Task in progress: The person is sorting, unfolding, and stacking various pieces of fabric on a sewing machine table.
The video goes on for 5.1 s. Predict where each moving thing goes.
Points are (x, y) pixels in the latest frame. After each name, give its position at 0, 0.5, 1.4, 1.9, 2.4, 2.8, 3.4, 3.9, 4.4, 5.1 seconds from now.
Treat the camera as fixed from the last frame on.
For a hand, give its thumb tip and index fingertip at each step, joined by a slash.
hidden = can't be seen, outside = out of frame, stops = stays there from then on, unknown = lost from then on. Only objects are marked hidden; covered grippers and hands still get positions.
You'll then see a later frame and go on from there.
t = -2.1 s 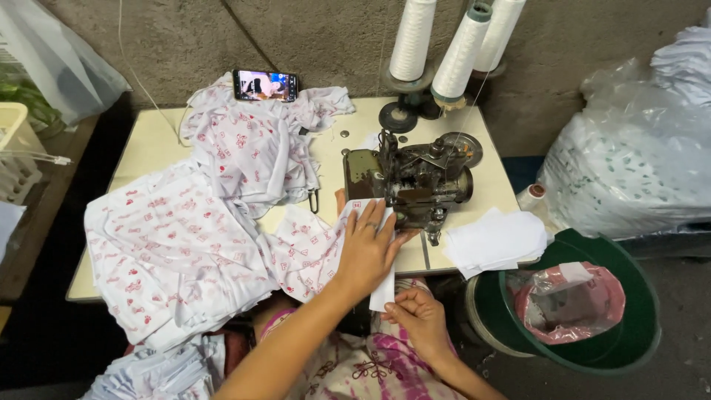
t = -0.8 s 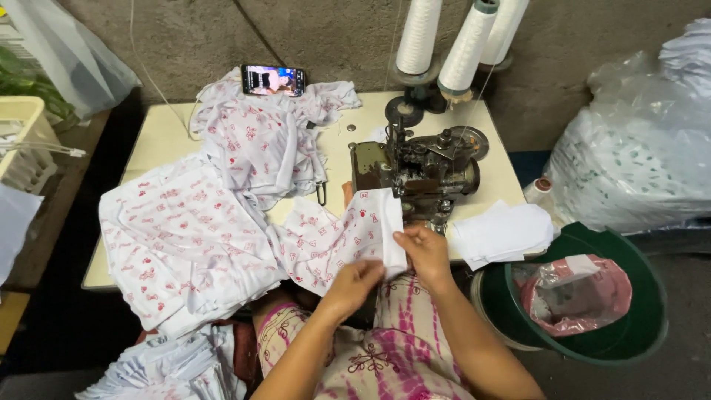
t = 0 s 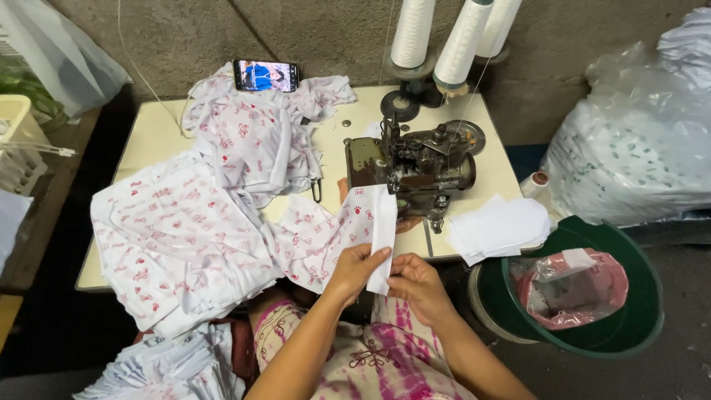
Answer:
white garment with pink print: (328, 240) (329, 237) (322, 232) (326, 225) (329, 219) (329, 213) (329, 212) (328, 210) (324, 207) (312, 224)
white fabric strip: (382, 238) (386, 233) (380, 222) (383, 207) (380, 192) (379, 180) (377, 176) (376, 171) (369, 161) hidden
left hand: (392, 249)/(390, 256) (385, 294)/(381, 283) (389, 224)/(395, 216) (396, 228)/(394, 215) (388, 224)/(394, 214) (387, 218)/(393, 210) (393, 213)/(391, 214) (391, 216)/(392, 214) (391, 203)/(391, 197) (368, 204)/(368, 203)
right hand: (388, 279)/(392, 263) (386, 251)/(386, 241) (402, 229)/(393, 224) (403, 225)/(394, 222) (405, 220)/(396, 217) (401, 222)/(396, 224) (402, 222)/(394, 222) (406, 231)/(395, 229) (399, 251)/(396, 244) (382, 269)/(380, 263)

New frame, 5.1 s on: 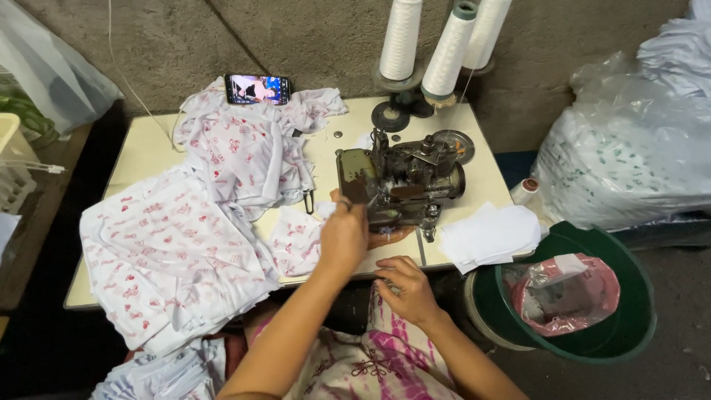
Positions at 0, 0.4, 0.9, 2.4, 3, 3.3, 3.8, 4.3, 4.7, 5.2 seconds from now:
white garment with pink print: (306, 237) (321, 244) (325, 262) (356, 301) (342, 298) (353, 318) (301, 215) (315, 248) (329, 260) (322, 254)
left hand: (362, 215)/(361, 214) (407, 228)/(402, 223) (308, 253)/(301, 253) (318, 297)/(322, 290) (307, 246)/(312, 242) (377, 283)/(388, 290) (250, 142)/(258, 139) (291, 173)/(287, 173) (374, 210)/(366, 206) (400, 234)/(386, 206)
right hand: (378, 280)/(375, 274) (381, 265)/(382, 254) (361, 278)/(360, 269) (386, 285)/(388, 288) (379, 310)/(389, 312) (372, 317)/(355, 252) (364, 264)/(366, 257) (359, 306)/(356, 300) (363, 278)/(358, 274) (377, 286)/(373, 293)

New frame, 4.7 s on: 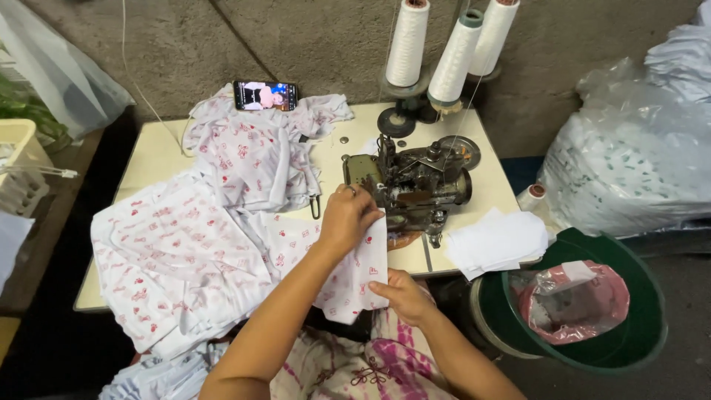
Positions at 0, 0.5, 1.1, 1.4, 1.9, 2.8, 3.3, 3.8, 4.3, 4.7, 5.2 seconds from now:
white garment with pink print: (333, 264) (327, 259) (328, 251) stops
white fabric strip: (498, 240) (498, 240) (498, 240) (498, 240) (505, 236) (496, 235) (495, 240) (572, 208) (425, 235) (379, 263) (329, 254)
left hand: (379, 215)/(371, 211) (405, 239)/(391, 211) (445, 265)/(448, 255) (459, 250)/(461, 242) (457, 247)/(456, 241) (480, 244)/(472, 236) (466, 243)/(471, 240) (481, 262)/(479, 246) (435, 254)/(432, 248) (392, 243)/(390, 238) (307, 241)/(309, 239)
right hand: (368, 283)/(362, 279) (381, 292)/(377, 298) (469, 250)/(472, 249) (471, 248)/(475, 251) (473, 250)/(476, 252) (489, 245)/(485, 240) (511, 232)/(508, 228) (569, 203)/(583, 190) (442, 196)/(441, 173) (399, 289)/(400, 201) (391, 270)/(379, 272)

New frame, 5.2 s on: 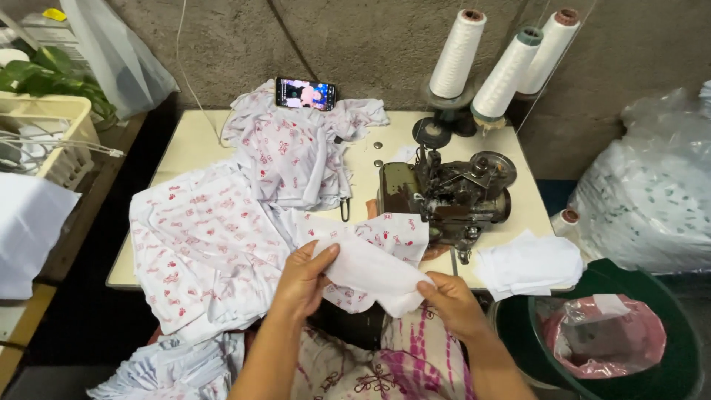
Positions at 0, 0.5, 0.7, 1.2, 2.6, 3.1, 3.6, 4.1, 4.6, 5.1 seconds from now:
white garment with pink print: (361, 250) (361, 250) (361, 250) (361, 250) (345, 258) stops
white fabric strip: (367, 267) (380, 273) (387, 277) (387, 267) (411, 281) (413, 296) (415, 291) (415, 269) (410, 267) (414, 262)
left hand: (338, 247)/(339, 246) (338, 254)/(342, 257) (350, 228)/(347, 249) (356, 213)/(359, 207) (409, 224)/(408, 213) (436, 255)/(423, 227) (442, 255)/(427, 224) (418, 269)/(401, 245) (403, 272)/(405, 286) (419, 310)/(407, 333)
right hand: (418, 286)/(405, 287) (417, 300)/(407, 289) (416, 315)/(402, 306) (412, 320)/(405, 323) (411, 338)/(410, 329) (412, 338)/(414, 322) (418, 332)/(419, 313) (415, 328)/(419, 309) (412, 325)/(421, 315) (412, 285)/(410, 275)

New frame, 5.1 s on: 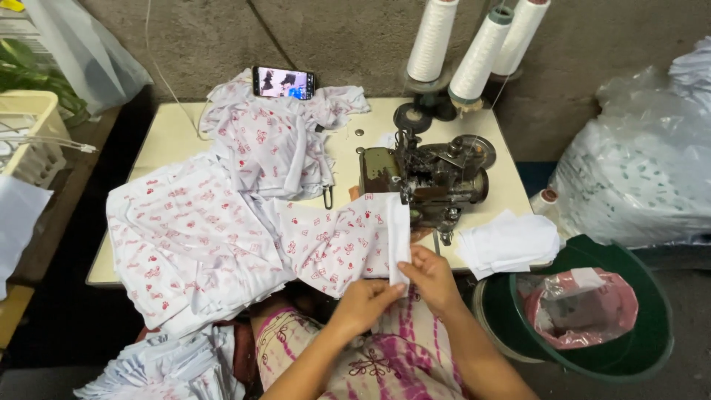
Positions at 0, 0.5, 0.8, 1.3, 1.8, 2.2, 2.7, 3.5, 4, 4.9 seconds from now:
white fabric strip: (399, 242) (401, 249) (398, 245) (398, 248) (399, 250) (398, 254) (402, 244) (403, 248) (401, 238) (404, 227)
left hand: (405, 287)/(395, 310) (406, 224)/(419, 230) (398, 225)/(409, 235) (406, 271)/(403, 282) (361, 257)/(383, 234) (402, 241)/(409, 223) (383, 268)/(416, 246) (406, 250)/(414, 224) (411, 235)/(417, 218) (410, 241)/(411, 226)
right hand: (399, 265)/(396, 255) (404, 298)/(395, 290) (404, 296)/(399, 285) (418, 241)/(404, 235) (401, 283)/(397, 274) (400, 292)/(389, 276) (407, 298)/(410, 302) (400, 286)/(388, 280) (421, 235)/(408, 229) (416, 232)/(410, 227)

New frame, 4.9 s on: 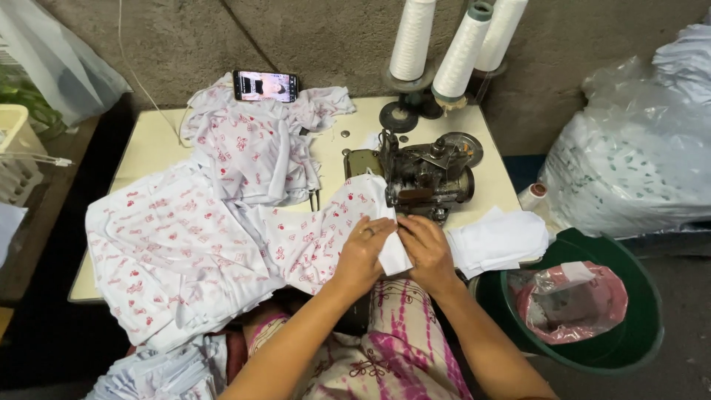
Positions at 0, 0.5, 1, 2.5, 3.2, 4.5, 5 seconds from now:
white garment with pink print: (324, 236) (330, 231) (327, 221) (310, 232) (334, 252) (219, 171) (214, 184)
white fabric strip: (389, 230) (385, 211) (378, 191) (361, 182) (414, 234) hidden hidden
left hand: (396, 245)/(396, 229) (395, 242)/(398, 229) (386, 230)/(391, 223) (361, 183)/(354, 164) (424, 264)/(426, 237) (237, 194)/(189, 178) (261, 243)/(207, 225)
right hand: (401, 236)/(395, 230) (405, 235)/(397, 229) (401, 235)/(394, 233) (380, 293)/(373, 286) (366, 292)/(364, 285) (349, 259)/(348, 241) (343, 264)/(343, 250)

